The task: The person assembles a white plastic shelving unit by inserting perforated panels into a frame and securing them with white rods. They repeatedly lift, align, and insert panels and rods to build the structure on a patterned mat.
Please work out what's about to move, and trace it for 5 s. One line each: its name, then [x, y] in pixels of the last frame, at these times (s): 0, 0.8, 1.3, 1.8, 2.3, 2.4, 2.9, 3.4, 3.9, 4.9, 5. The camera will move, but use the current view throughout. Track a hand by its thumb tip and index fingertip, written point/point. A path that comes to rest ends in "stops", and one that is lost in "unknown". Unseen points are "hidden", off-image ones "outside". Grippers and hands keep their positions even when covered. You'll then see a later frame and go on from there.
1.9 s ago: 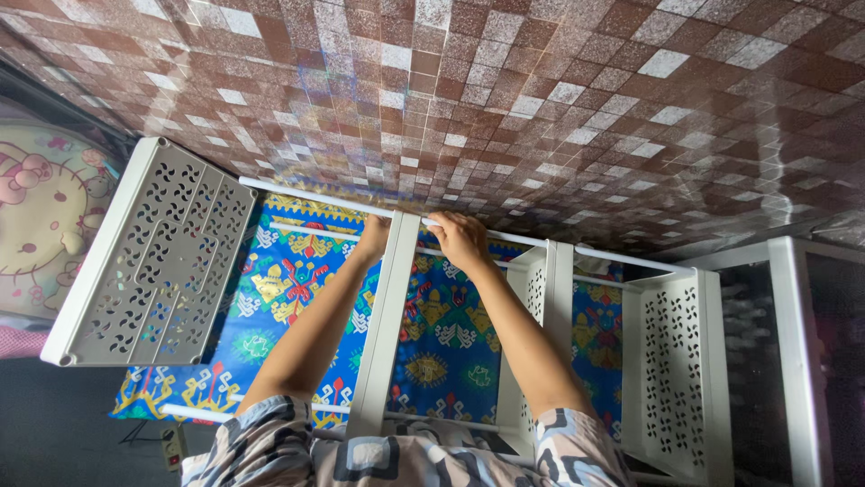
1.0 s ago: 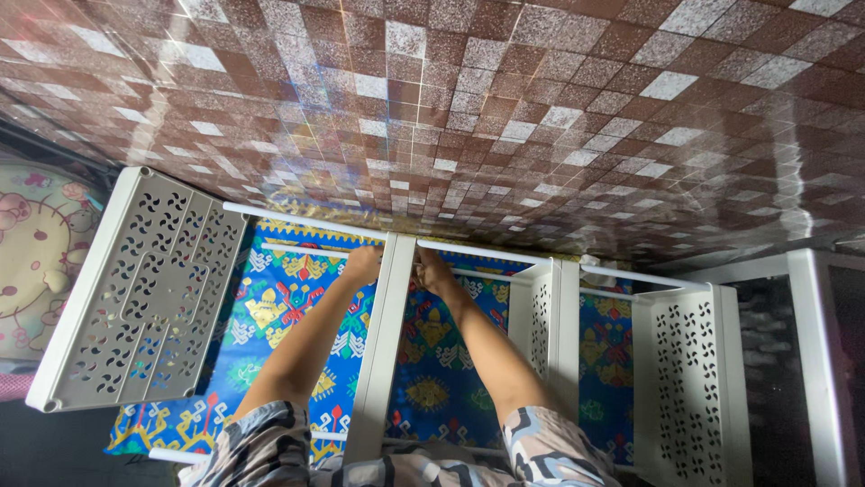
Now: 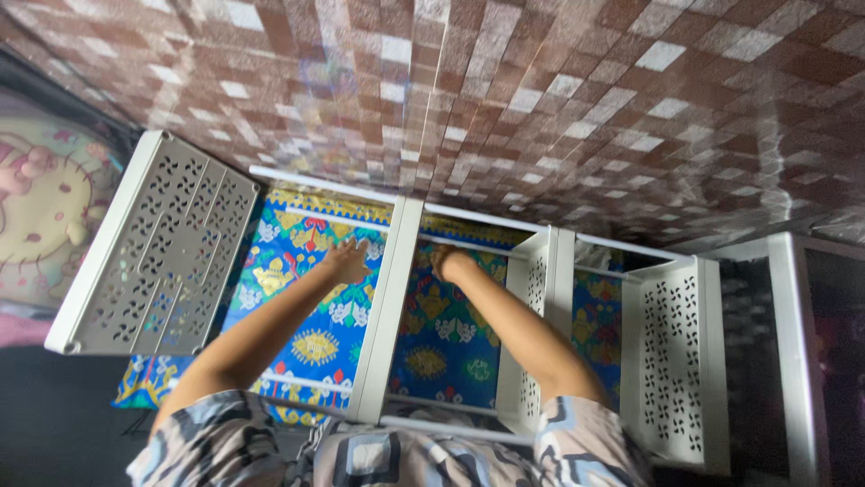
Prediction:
white plastic shelving unit with rods: [538, 331] [556, 352] [561, 322] [568, 318] [561, 312] [561, 315] [538, 366] [538, 359] [532, 375] stops
white perforated shelf tray: [160, 249] [160, 249] [160, 249] [160, 249] [160, 249] [160, 249] [205, 265] [220, 273] [223, 274] [227, 270] [228, 268]
left hand: [375, 269]/[369, 240] [368, 452]/[362, 430] [370, 423]/[365, 396] [378, 413]/[375, 400] [130, 385]/[92, 394] [93, 351]/[26, 368] [146, 366]/[150, 363] [150, 369]/[164, 378] [148, 364]/[164, 376] [156, 362]/[170, 373] [157, 361]/[172, 373]
right hand: [432, 273]/[439, 265] outside/[412, 474] [420, 409]/[424, 394] [419, 414]/[423, 403] [456, 402]/[456, 393] [440, 416]/[441, 403] [281, 477]/[266, 453] [229, 419]/[207, 406] [220, 433]/[197, 420] stops

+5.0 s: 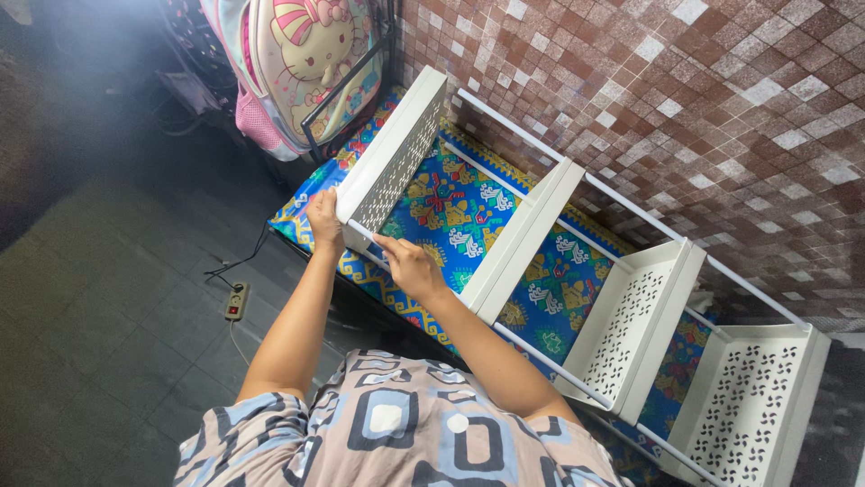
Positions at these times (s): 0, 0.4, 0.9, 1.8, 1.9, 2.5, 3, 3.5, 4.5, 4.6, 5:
white plastic shelving unit with rods: [638, 326] [637, 327] [635, 320] [644, 328] [642, 325] [644, 329] [643, 324] [652, 330] [676, 271] [674, 266] [677, 259]
white perforated shelf tray: [393, 156] [401, 157] [396, 155] [404, 161] [403, 162] [406, 165] [401, 163] [406, 170] [411, 183] stops
left hand: [331, 189]/[335, 204] [336, 189]/[345, 204] [315, 209]/[346, 211] [339, 218]/[359, 216] [338, 217]/[358, 212] [344, 218]/[364, 227] [352, 222]/[362, 223] [376, 240]/[381, 243] [476, 84]/[473, 86] stops
right hand: [385, 252]/[376, 237] [384, 249]/[373, 236] [373, 276]/[377, 260] [389, 273]/[388, 260] [388, 271]/[386, 257] [386, 275]/[387, 257] [383, 273]/[387, 262] [384, 272]/[388, 263] [504, 95]/[506, 85] [504, 95]/[505, 86] [503, 87]/[505, 77]

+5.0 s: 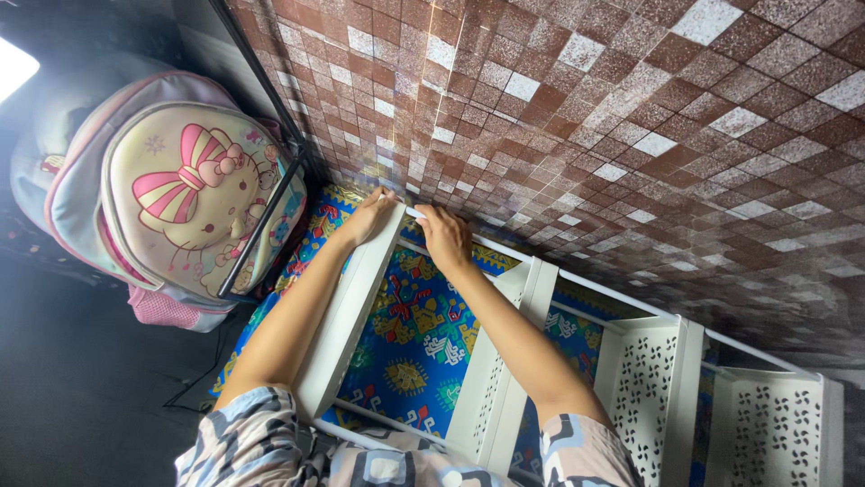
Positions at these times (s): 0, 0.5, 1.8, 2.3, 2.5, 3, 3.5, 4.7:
white plastic shelving unit with rods: [649, 400] [643, 403] [637, 394] [642, 396] [638, 399] outside [643, 481] [601, 463]
white perforated shelf tray: [350, 311] [349, 309] [345, 305] [346, 308] [342, 307] [336, 321] [324, 320] [292, 311]
left hand: [389, 196]/[396, 199] [392, 238]/[394, 233] [383, 223]/[386, 222] [385, 225]/[388, 219] [390, 229]/[391, 219] [266, 313]/[286, 307] [280, 341]/[288, 332] [273, 293]/[262, 291]
right hand: [415, 218]/[415, 206] [391, 259]/[407, 259] [394, 234]/[393, 233] [403, 240]/[406, 238] [399, 237]/[401, 230] [588, 427]/[594, 392] outside outside

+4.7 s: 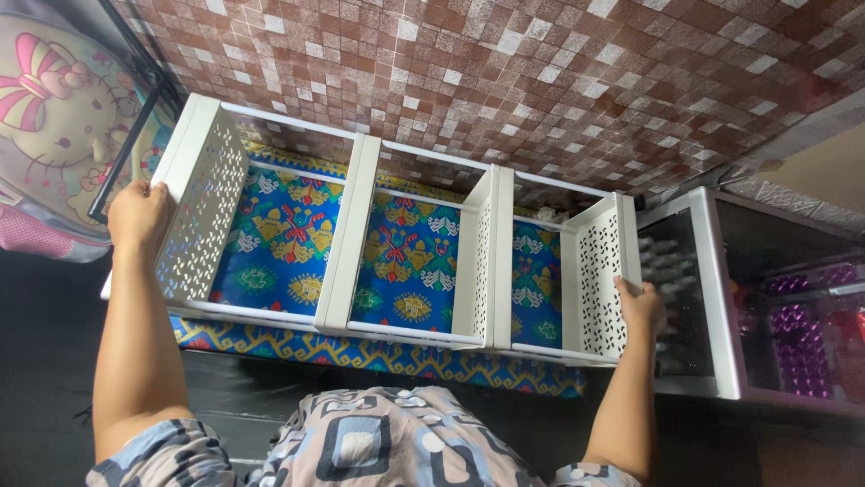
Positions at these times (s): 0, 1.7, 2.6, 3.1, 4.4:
white plastic shelving unit with rods: [487, 261] [499, 250] [505, 261] [481, 265] [498, 261]
white perforated shelf tray: [189, 203] [131, 165] [133, 178] [171, 202] [155, 165]
right hand: [614, 279]/[640, 286] [746, 281]/[785, 281] [670, 313]/[697, 312] [608, 356]/[638, 363] [658, 293]/[651, 301]

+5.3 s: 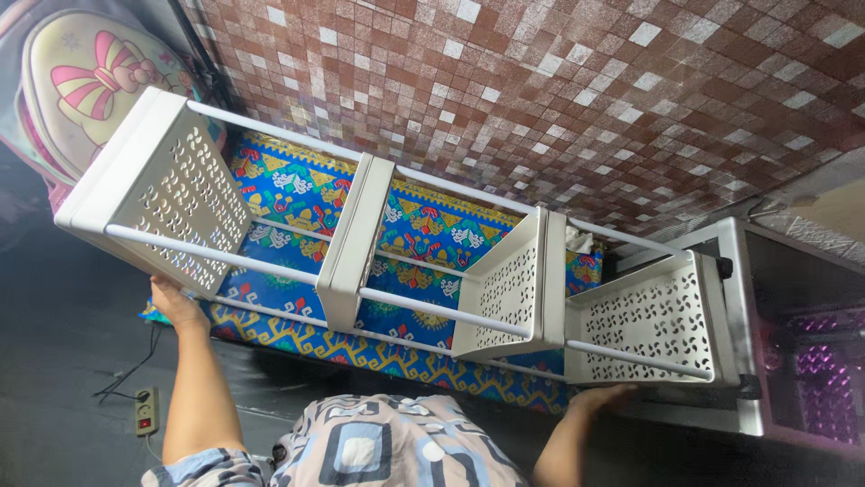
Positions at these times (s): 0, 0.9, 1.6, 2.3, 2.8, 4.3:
white plastic shelving unit with rods: [514, 289] [492, 277] [499, 280] [526, 283] stops
white perforated shelf tray: [160, 192] [214, 201] stops
left hand: [144, 271]/[165, 253] [181, 201]/[172, 212] [176, 199]/[166, 216] [241, 240]/[284, 211] [359, 228]/[408, 208] [365, 232]/[416, 214]
right hand: [649, 384]/[651, 361] [620, 299]/[646, 313] [616, 305]/[643, 319] [610, 316]/[581, 277] [509, 256]/[469, 226] [512, 264]/[472, 233]

